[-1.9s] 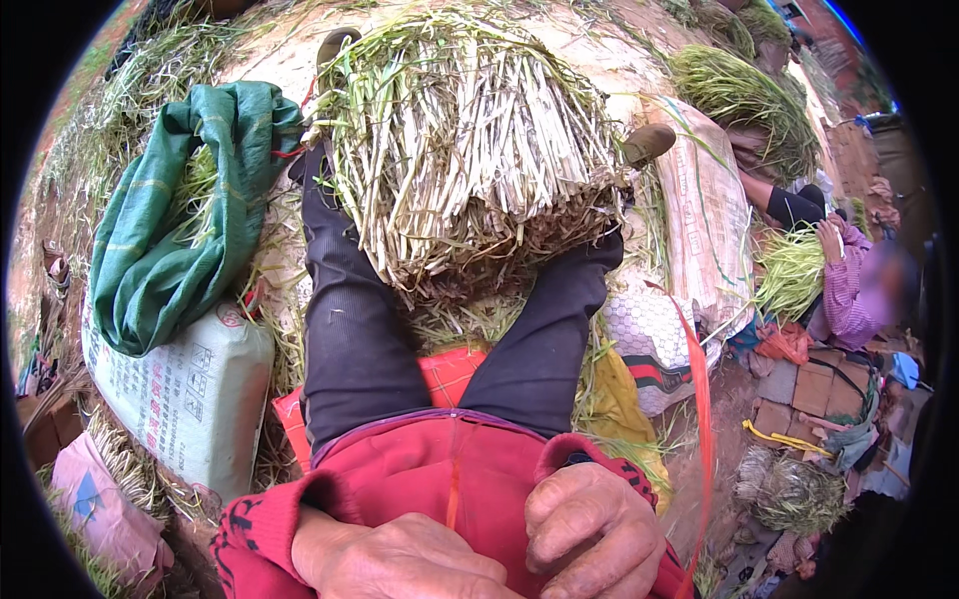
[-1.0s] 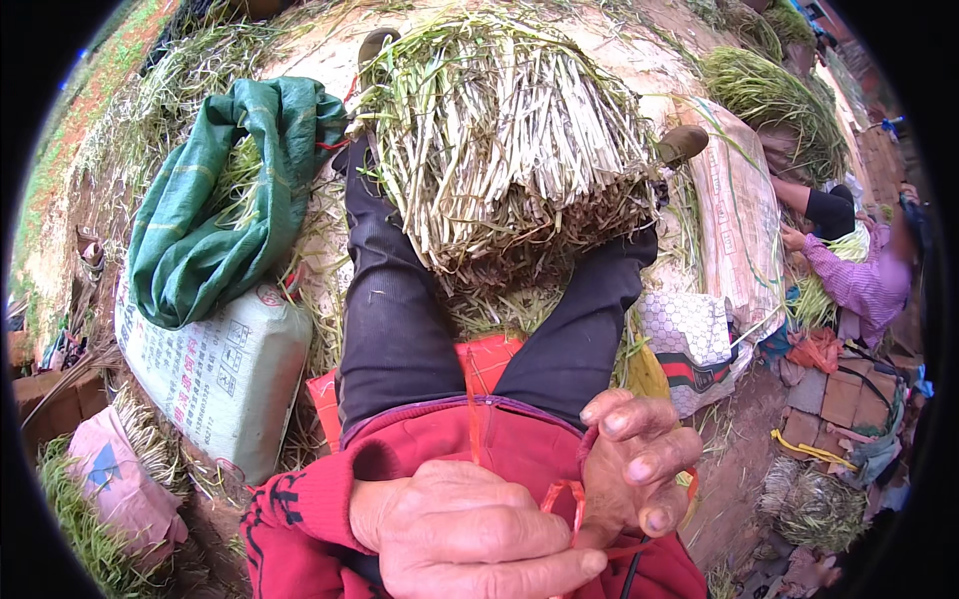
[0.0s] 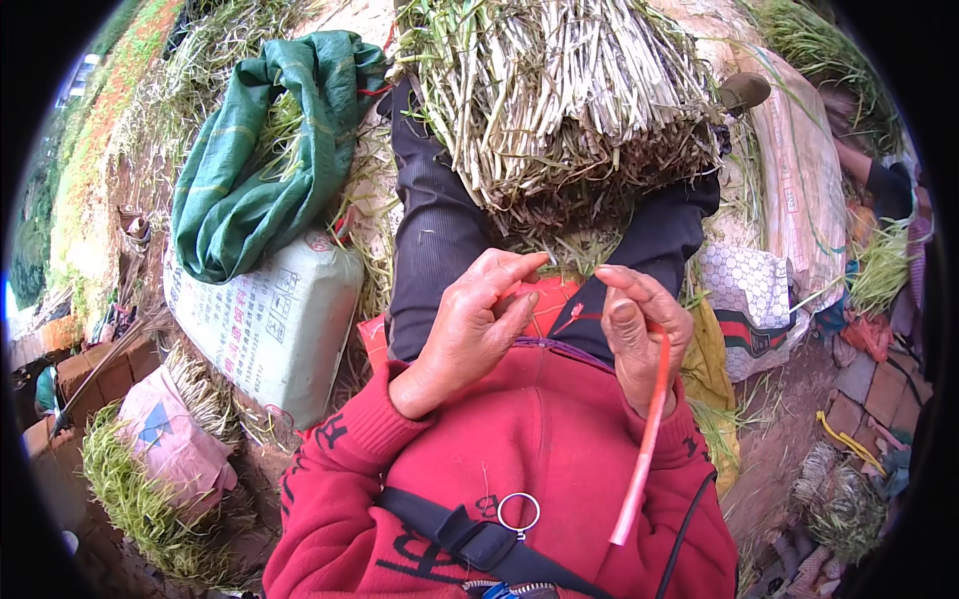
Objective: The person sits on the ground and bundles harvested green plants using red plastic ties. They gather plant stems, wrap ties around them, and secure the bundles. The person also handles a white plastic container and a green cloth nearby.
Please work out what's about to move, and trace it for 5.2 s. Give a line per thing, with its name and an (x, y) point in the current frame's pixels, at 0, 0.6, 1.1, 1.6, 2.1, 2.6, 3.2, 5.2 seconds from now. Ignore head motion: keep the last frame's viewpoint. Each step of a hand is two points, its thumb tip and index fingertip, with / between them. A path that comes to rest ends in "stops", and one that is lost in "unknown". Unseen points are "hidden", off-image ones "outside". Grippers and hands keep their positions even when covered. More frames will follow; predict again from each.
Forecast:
red plastic tie strip: (614, 307) (554, 322) (500, 323) (528, 331) (542, 317) (545, 304) (528, 358) (518, 322)
left hand: (534, 300)/(545, 260) (519, 314)/(540, 320) (489, 294)/(512, 283) (516, 340)/(523, 333) (508, 334)/(521, 318) (510, 336)/(534, 305) (510, 331)/(510, 342) (512, 320)/(522, 307)
right hand: (612, 309)/(603, 272) (554, 324)/(555, 310) (511, 374)/(512, 363) (518, 360)/(520, 354) (536, 319)/(528, 301) (534, 317)/(531, 323) (523, 346)/(524, 330) (531, 316)/(525, 318)

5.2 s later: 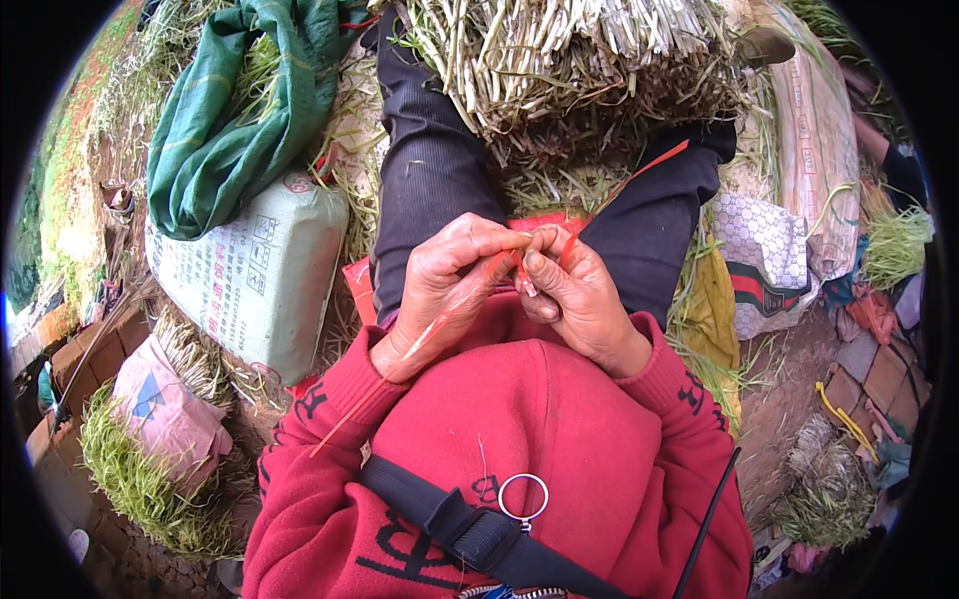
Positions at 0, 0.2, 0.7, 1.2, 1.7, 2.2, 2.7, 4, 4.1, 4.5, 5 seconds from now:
red plastic tie strip: (520, 258) (518, 253) (519, 252) (515, 248) (523, 259) (513, 250) (527, 251) (742, 563) (737, 565) (740, 485) (826, 399)
left hand: (513, 256)/(525, 240) (508, 254)/(518, 239) (506, 247)/(515, 238) (500, 243)/(507, 232) (515, 266)/(525, 247) (512, 255)/(514, 241) (515, 257)/(520, 254) outside outside outside/(689, 590) (790, 352)/(805, 344)
right hand: (536, 252)/(528, 254) (537, 254)/(527, 250) (538, 259)/(527, 250) (532, 275)/(519, 255) (542, 248)/(532, 243) (531, 262)/(518, 244) (545, 262)/(533, 250) outside outside (673, 562)/(717, 554) (831, 393)/(807, 368)

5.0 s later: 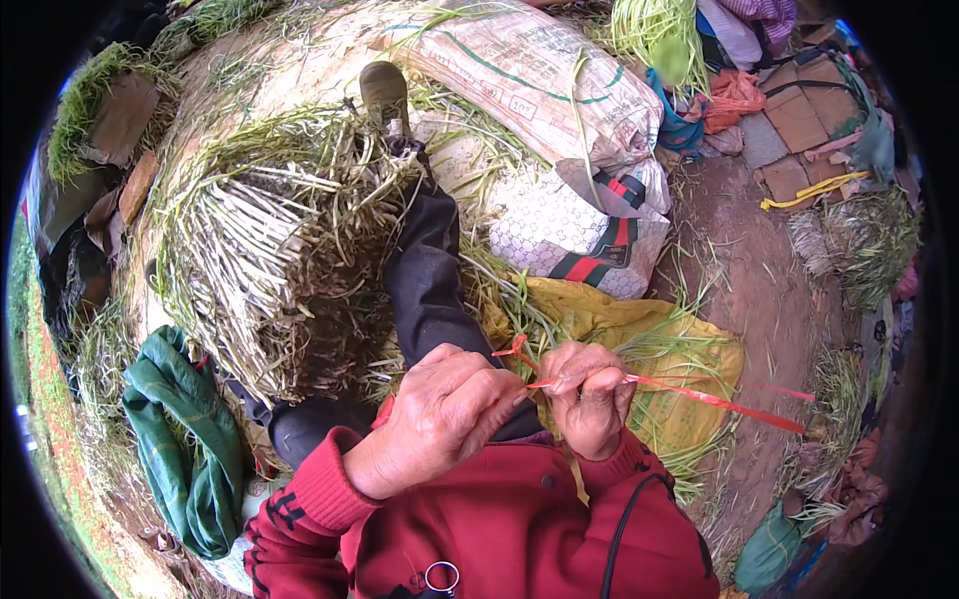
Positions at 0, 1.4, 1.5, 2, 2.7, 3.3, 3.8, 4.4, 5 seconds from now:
red plastic tie strip: (626, 380) (618, 221) (615, 222) (646, 247) (743, 189) (427, 306) (231, 461) (237, 500) (255, 468)
bunch of red plastic ties: hidden hidden hidden (608, 256) (709, 211) (371, 337) (223, 477) (250, 496) (271, 508)
white patterned bag with red-green stripe: (580, 232) (598, 258) (599, 256) (605, 247) (610, 240) (568, 238) stops
left hand: (521, 401)/(517, 388) (565, 303)/(576, 303) (565, 304)/(576, 303) (566, 298)/(580, 296) (578, 274)/(596, 259) (371, 350)/(390, 343) (220, 485)/(227, 477) (244, 490)/(256, 474) (280, 500)/(282, 490)
right hand: (608, 386)/(555, 393) (603, 270)/(617, 258) (595, 274)/(609, 260) (609, 258)/(613, 262) (723, 205)/(710, 197) (393, 377)/(390, 387) (220, 460)/(214, 448) (259, 512)/(240, 516) (290, 515)/(281, 516)

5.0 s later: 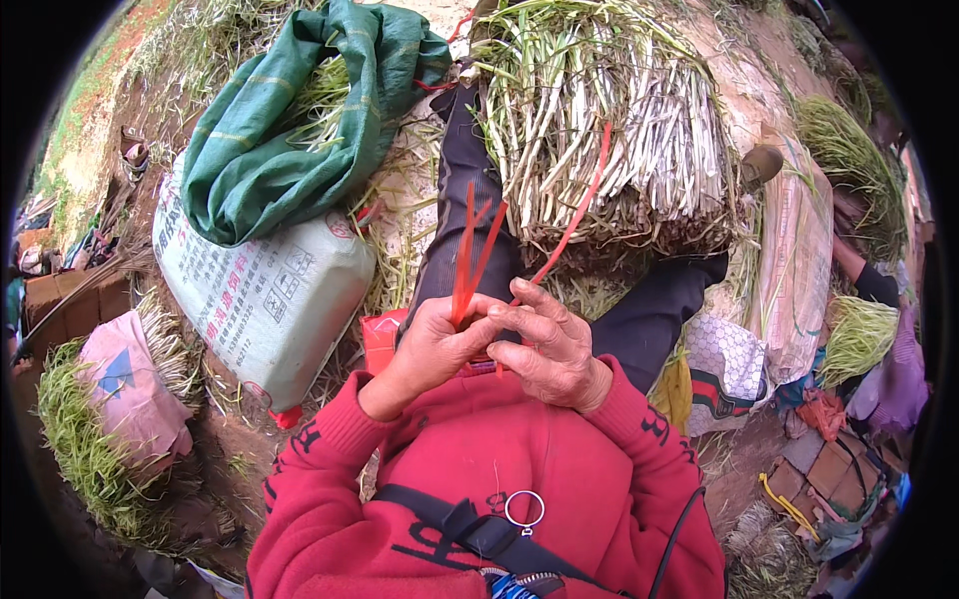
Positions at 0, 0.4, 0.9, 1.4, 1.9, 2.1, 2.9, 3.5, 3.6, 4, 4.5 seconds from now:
red plastic tie strip: (539, 277) (547, 309) (535, 346) (531, 360) (529, 363) (528, 351) (505, 336) (517, 343) (519, 341) (509, 342) (518, 350)
bunch of red plastic ties: (460, 307) (500, 369) (473, 345) (474, 340) (476, 349) (485, 352) (481, 331) (485, 340) (486, 339) (481, 341) (465, 342)
left hand: (498, 318)/(507, 312) (511, 343)/(540, 323) (500, 333)/(506, 317) (513, 340)/(521, 363) (515, 357)/(525, 375) (519, 361)/(530, 374) (518, 348)/(520, 344) (519, 350)/(527, 341) (520, 351)/(527, 340) (512, 350)/(516, 341) (508, 350)/(519, 343)
right hand: (503, 347)/(501, 341) (542, 316)/(537, 310) (514, 335)/(513, 328) (533, 352)/(527, 341) (529, 372)/(526, 368) (526, 375)/(530, 368) (538, 353)/(533, 351) (543, 335)/(537, 333) (542, 335)/(538, 335) (531, 343)/(527, 338) (528, 356)/(520, 356)

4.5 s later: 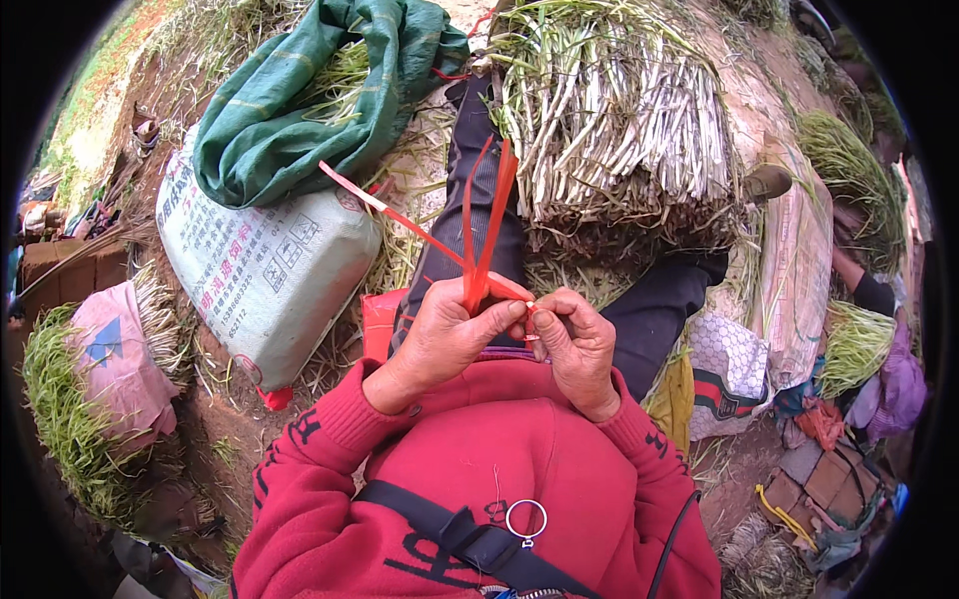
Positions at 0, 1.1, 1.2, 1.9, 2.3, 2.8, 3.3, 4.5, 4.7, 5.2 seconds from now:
red plastic tie strip: (529, 307) hidden hidden (654, 340) (647, 313) (670, 271) (678, 248) (607, 303) (566, 317) hidden
bunch of red plastic ties: (474, 297) (634, 476) (584, 529) (557, 287) (570, 293) (589, 267) (571, 243) (522, 250) (535, 268) (526, 285)
left hand: (519, 305)/(529, 300) outside/(626, 590) (655, 559)/(647, 538) (559, 285)/(578, 299) (567, 286)/(579, 324) (598, 275)/(603, 308) (593, 250)/(597, 259) (554, 257)/(568, 258) (555, 279)/(560, 273) (533, 280)/(555, 261)
right hand: (539, 313)/(530, 314) (685, 549)/(727, 535) (682, 498)/(705, 473) (670, 322)/(677, 311) (620, 288)/(605, 262) (630, 247)/(616, 227) (645, 227)/(639, 221) (556, 301)/(554, 292) (565, 278)/(563, 271) (553, 277)/(548, 283)

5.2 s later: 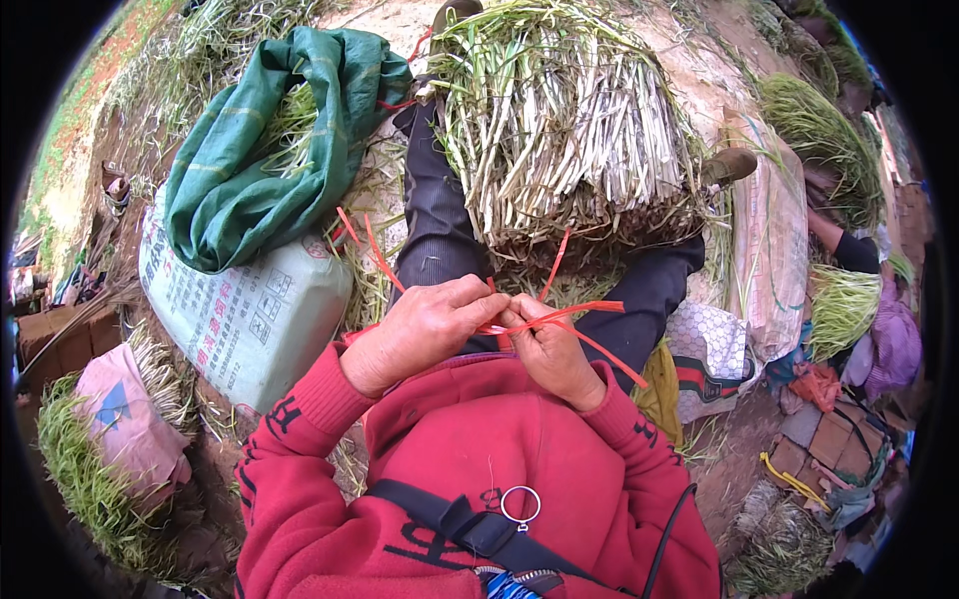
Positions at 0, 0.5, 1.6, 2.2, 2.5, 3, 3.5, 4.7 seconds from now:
bunch of red plastic ties: (479, 323) (481, 301) (458, 302) (454, 307) (457, 308) (469, 306) (557, 476) (610, 470)
left hand: (484, 320)/(502, 300) (493, 318)/(487, 312) (494, 295)/(499, 296) (497, 304)/(506, 292) (497, 305)/(505, 293) (517, 318)/(517, 318) outside (666, 454)/(679, 437)
right hand: (504, 313)/(502, 317) (503, 318)/(506, 313) (501, 321)/(505, 314) (516, 303)/(511, 303) (515, 304)/(512, 304) (534, 322)/(525, 317) outside (763, 492)/(722, 476)

